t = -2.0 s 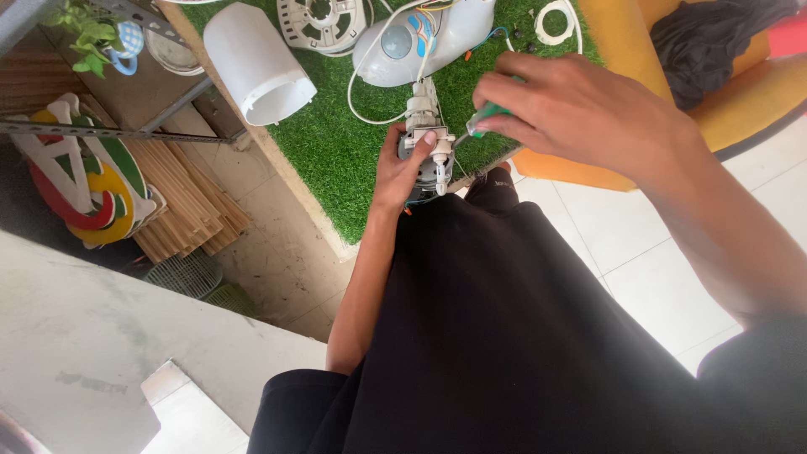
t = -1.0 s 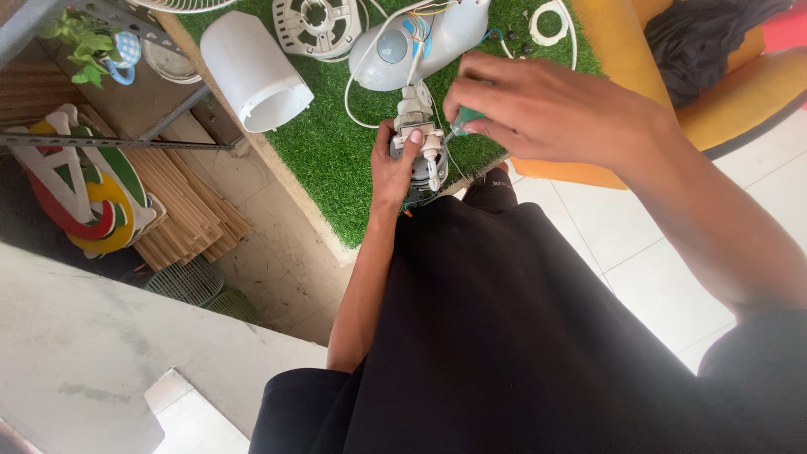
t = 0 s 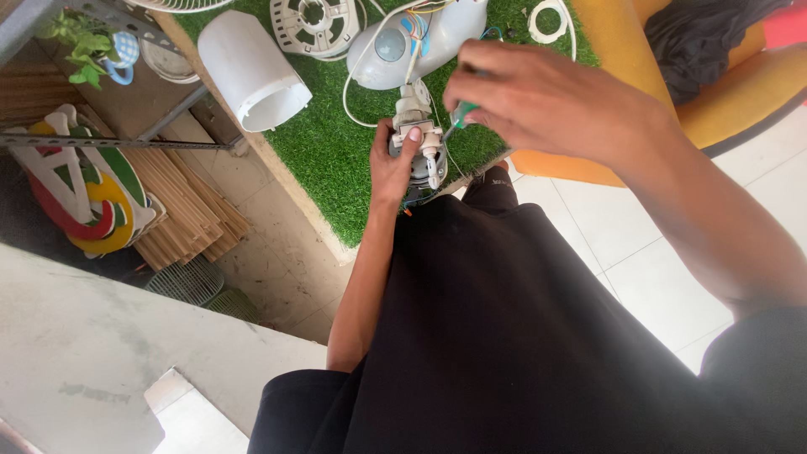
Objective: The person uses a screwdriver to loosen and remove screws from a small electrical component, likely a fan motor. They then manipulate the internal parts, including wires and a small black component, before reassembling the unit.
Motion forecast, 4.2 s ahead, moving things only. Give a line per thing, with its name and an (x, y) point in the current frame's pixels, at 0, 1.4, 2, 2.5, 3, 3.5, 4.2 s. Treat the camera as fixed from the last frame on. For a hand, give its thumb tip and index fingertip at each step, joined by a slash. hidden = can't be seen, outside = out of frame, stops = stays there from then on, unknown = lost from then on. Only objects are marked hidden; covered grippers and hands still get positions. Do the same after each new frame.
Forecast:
right hand: (467, 128)/(456, 109) (453, 109)/(446, 73) (454, 130)/(450, 100) (471, 130)/(484, 102) (480, 134)/(466, 109) (471, 115)/(485, 89) (469, 102)/(481, 79)

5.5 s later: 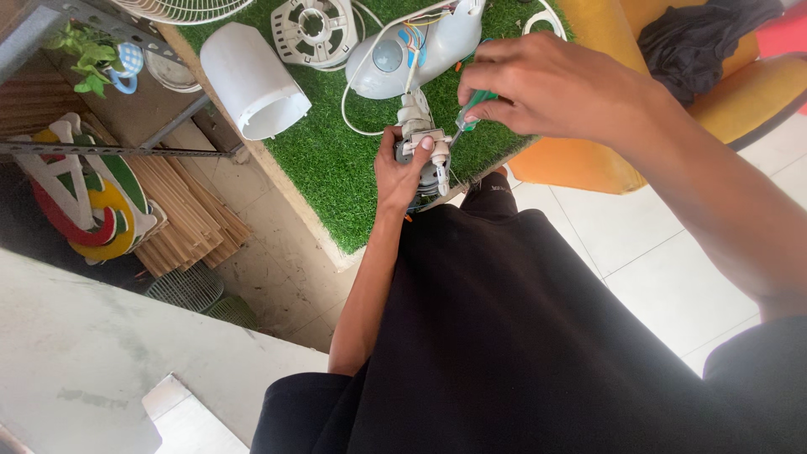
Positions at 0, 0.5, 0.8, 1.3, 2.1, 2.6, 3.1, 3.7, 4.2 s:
green-handled screwdriver: (468, 119) (482, 138) (487, 142) (496, 135) (515, 137) (538, 118) (613, 46) (563, 117) (563, 101)
fan motor with white gearbox: (426, 159) (424, 156) (434, 162) (444, 167) (451, 168) (449, 166) (449, 160) (458, 157) (455, 155)
left hand: (431, 139)/(413, 135) (433, 144)/(417, 129) (450, 153)/(424, 134) (452, 155)/(431, 143) (468, 159)/(434, 149) (465, 156)/(435, 147) (439, 147)/(430, 141) (448, 139)/(441, 137) (446, 137)/(438, 136)
right hand: (477, 121)/(475, 103) (542, 129)/(484, 124) (538, 137)/(484, 128) (519, 138)/(494, 120) (529, 142)/(523, 132) (557, 124)/(542, 107) (637, 49)/(598, 56) (557, 134)/(544, 119) (556, 120)/(546, 113)

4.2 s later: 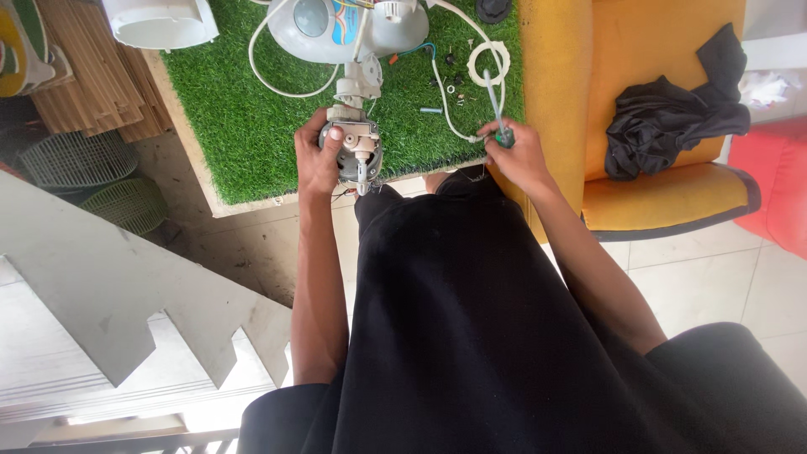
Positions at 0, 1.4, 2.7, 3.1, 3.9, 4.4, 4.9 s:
green-handled screwdriver: (501, 125) (515, 87) (424, 176) (416, 178) (437, 168) (388, 114) (322, 100)
fan motor with white gearbox: (354, 149) (353, 149) (354, 147) (350, 143) (351, 136) (338, 136) (335, 140)
left hand: (339, 131)/(350, 119) (341, 133)/(351, 120) (343, 148)/(346, 109) (329, 122)/(346, 115) (356, 165)/(346, 102) stops
right hand: (487, 142)/(481, 131) (488, 95)/(491, 90) (388, 175)/(390, 171) (379, 172)/(383, 167) (397, 157)/(403, 149) (349, 127)/(354, 116) (326, 125)/(326, 118)

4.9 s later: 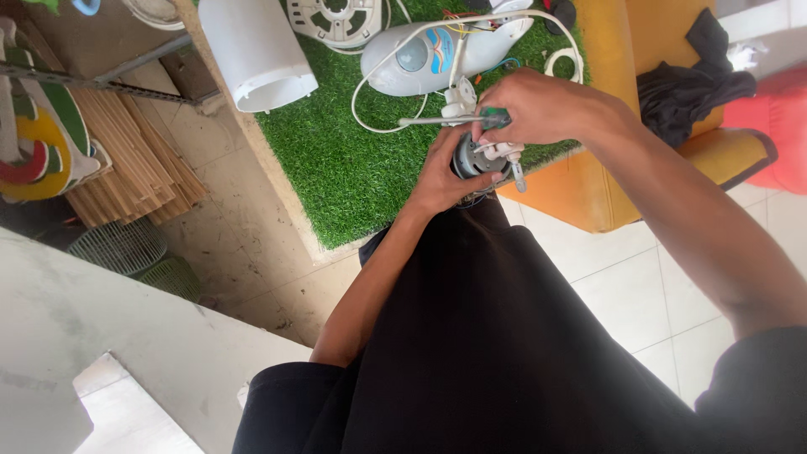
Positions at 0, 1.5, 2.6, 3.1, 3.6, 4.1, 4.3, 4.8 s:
green-handled screwdriver: (482, 119) (458, 124) (536, 114) (531, 113) (532, 114) (535, 106) (526, 92) (519, 98)
right hand: (489, 141)/(482, 135) (480, 144)/(467, 124) (577, 101)/(549, 102) (566, 99)/(535, 100) (555, 123)/(537, 105) (553, 118)/(513, 74) (536, 71)/(522, 46) (537, 98)/(524, 69)

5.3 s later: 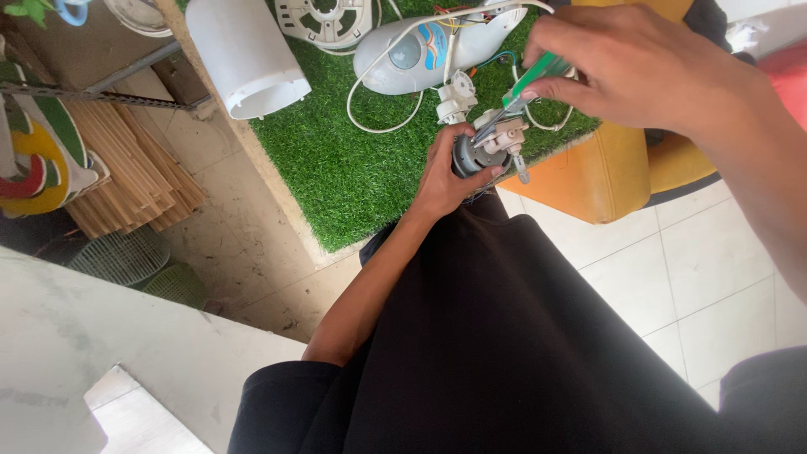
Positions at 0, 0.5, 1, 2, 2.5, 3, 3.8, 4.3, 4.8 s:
right hand: (534, 95)/(538, 61) (545, 111)/(530, 83) (548, 114)/(558, 73) (547, 97)/(534, 68) (546, 97)/(530, 63) (524, 85)/(528, 60) (510, 78)/(501, 45) (513, 83)/(505, 39) (504, 84)/(501, 55)

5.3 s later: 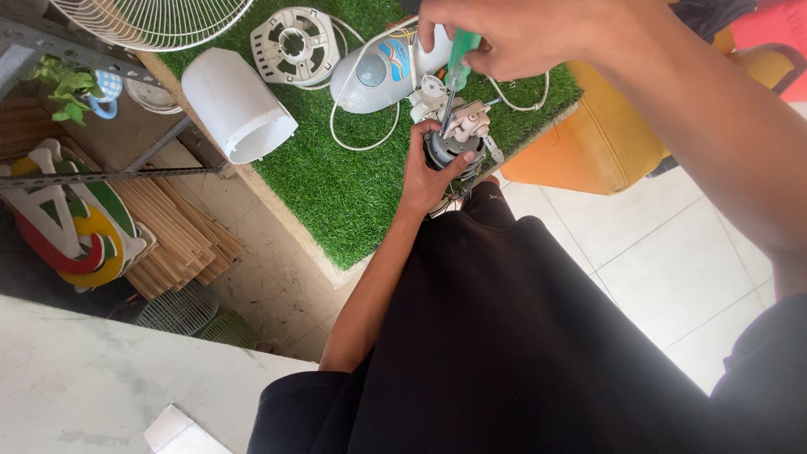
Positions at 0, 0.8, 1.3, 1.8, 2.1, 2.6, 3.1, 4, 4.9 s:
right hand: (464, 64)/(435, 43) (450, 66)/(442, 31) (460, 81)/(441, 50) (468, 82)/(435, 55) (470, 82)/(443, 55) (474, 84)/(439, 51) (464, 75)/(447, 40) (470, 86)/(439, 56) (490, 79)/(477, 59)

